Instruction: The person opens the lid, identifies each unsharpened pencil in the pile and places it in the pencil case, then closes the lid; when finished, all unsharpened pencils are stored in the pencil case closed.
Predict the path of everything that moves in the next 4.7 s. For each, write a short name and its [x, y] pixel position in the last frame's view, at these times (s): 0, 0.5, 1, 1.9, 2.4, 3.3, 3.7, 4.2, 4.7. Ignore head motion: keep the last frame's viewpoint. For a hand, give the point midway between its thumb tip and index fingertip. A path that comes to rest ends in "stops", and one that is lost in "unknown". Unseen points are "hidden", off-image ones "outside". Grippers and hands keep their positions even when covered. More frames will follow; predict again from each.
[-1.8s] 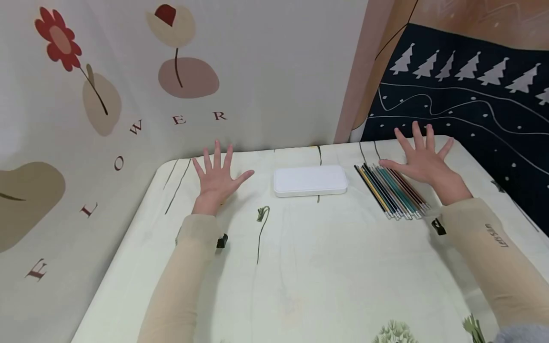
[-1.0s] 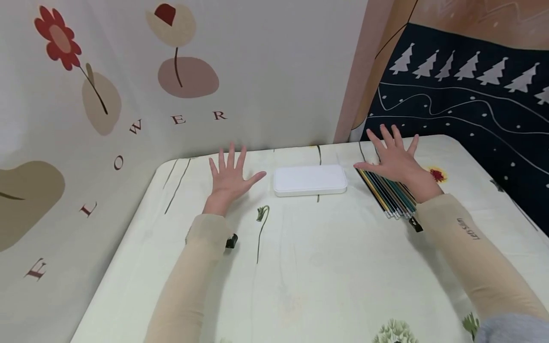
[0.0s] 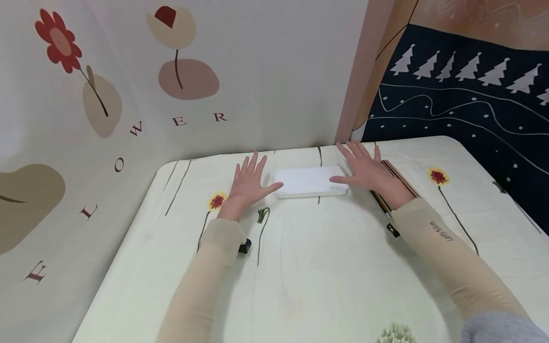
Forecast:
left hand: [265, 170] [274, 178] [278, 182] stops
right hand: [327, 161] [312, 176] [313, 182] [319, 180] [320, 180] [318, 180] [319, 177] [319, 174] [321, 169]

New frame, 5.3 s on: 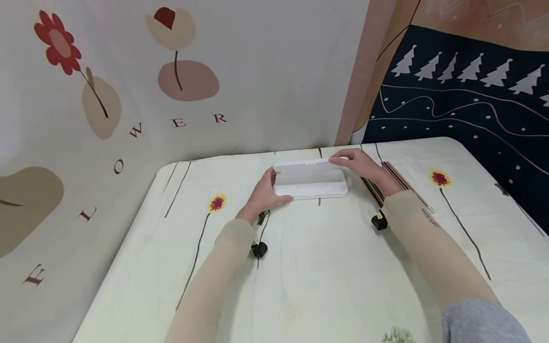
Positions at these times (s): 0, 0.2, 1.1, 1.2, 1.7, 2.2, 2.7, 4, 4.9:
right hand: [323, 159] [324, 153] [331, 140] [332, 140] [331, 138] [332, 138] [336, 138] [381, 137] [403, 153]

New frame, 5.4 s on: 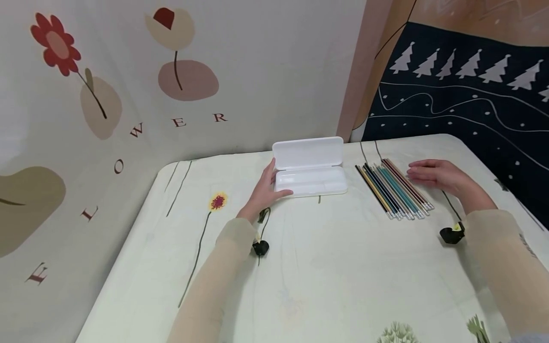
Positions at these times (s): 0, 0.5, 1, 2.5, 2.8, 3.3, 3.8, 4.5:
gold unsharpened pencil: [410, 183] [410, 183] [411, 184] [399, 168] [389, 166] [367, 165] [342, 170] [322, 172]
right hand: [403, 165] [403, 178] [403, 180] [397, 168] [384, 165] [366, 161] [341, 165] [328, 168]

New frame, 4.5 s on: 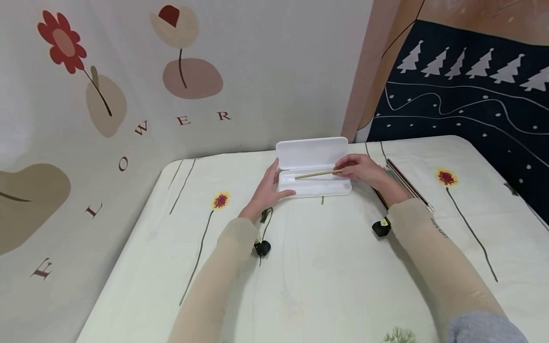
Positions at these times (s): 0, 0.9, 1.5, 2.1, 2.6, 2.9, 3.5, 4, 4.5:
gold unsharpened pencil: [326, 172] [318, 171] [317, 170] [314, 171] [312, 174] stops
right hand: [331, 169] [334, 162] [338, 163] [337, 164] [337, 164] [338, 163] [356, 154] [384, 150] [413, 162]

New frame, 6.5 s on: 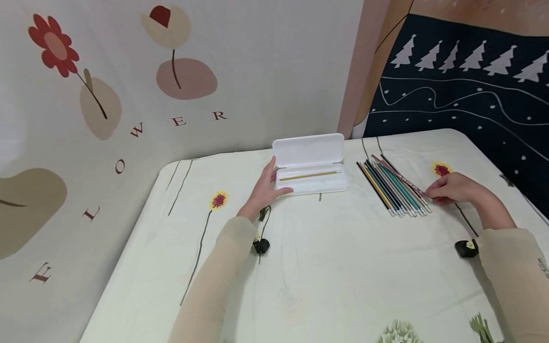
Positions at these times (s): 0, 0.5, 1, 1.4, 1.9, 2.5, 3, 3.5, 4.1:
red unsharpened pencil: [405, 178] [400, 177] [396, 176] [396, 165] [394, 152] [371, 148] [350, 161] [335, 167] [320, 169]

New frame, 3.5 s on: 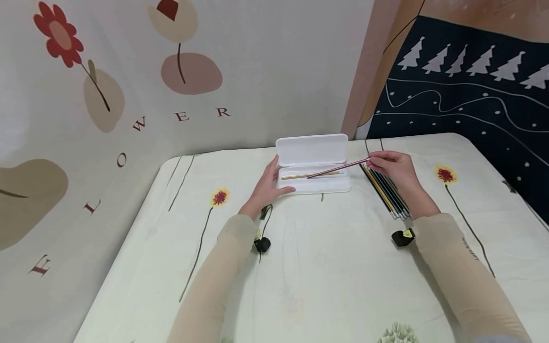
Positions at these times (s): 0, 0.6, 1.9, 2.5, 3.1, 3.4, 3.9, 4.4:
red unsharpened pencil: [339, 168] [324, 169] [313, 177] stops
right hand: [363, 154] [348, 161] [338, 170] [352, 162] [382, 156] [396, 159] [406, 170] [414, 179]

